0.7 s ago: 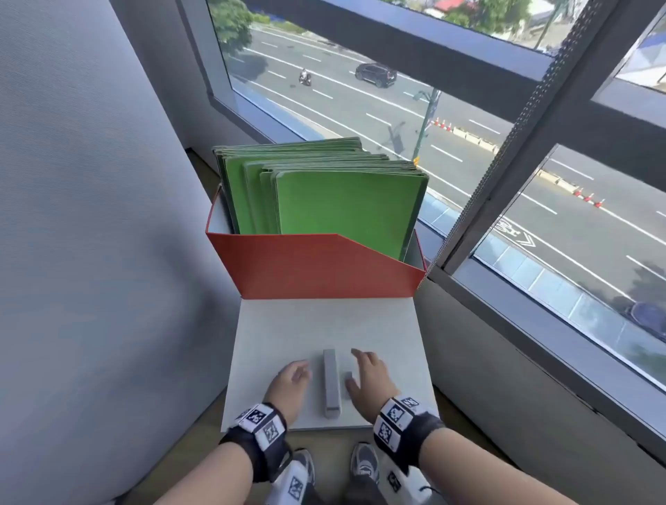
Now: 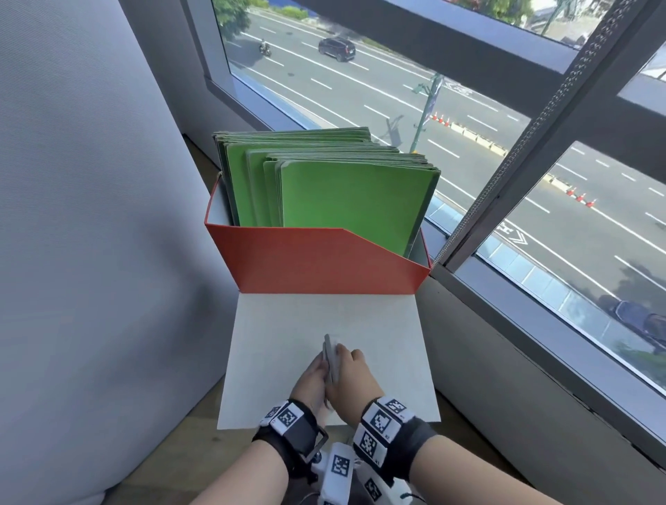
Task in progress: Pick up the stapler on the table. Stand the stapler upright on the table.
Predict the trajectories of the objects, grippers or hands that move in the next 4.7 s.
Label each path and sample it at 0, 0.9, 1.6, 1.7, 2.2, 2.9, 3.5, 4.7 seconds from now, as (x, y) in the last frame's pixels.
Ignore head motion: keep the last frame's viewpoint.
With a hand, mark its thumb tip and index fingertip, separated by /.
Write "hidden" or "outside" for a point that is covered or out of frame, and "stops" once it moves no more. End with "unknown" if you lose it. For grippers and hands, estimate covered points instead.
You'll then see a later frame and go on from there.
light grey stapler: (330, 361) (339, 367) (326, 359) (326, 359) (334, 358) (330, 357) (343, 364) (333, 376)
small strip of staples: (349, 378) (349, 378) (351, 379) (353, 379) (340, 352) (333, 377) hidden hidden
left hand: (328, 363)/(340, 352) (332, 385)/(351, 375) (321, 379)/(334, 365) (321, 378)/(334, 364) (329, 372)/(344, 361) (326, 370)/(340, 358) (337, 377)/(355, 370) (330, 365)/(341, 365)
right hand: (330, 376)/(336, 349) (334, 301)/(345, 301) (348, 391)/(352, 371) (356, 386)/(357, 372) (341, 361)/(337, 350) (336, 382)/(333, 369) (355, 323)/(358, 311) (344, 347)/(339, 334)

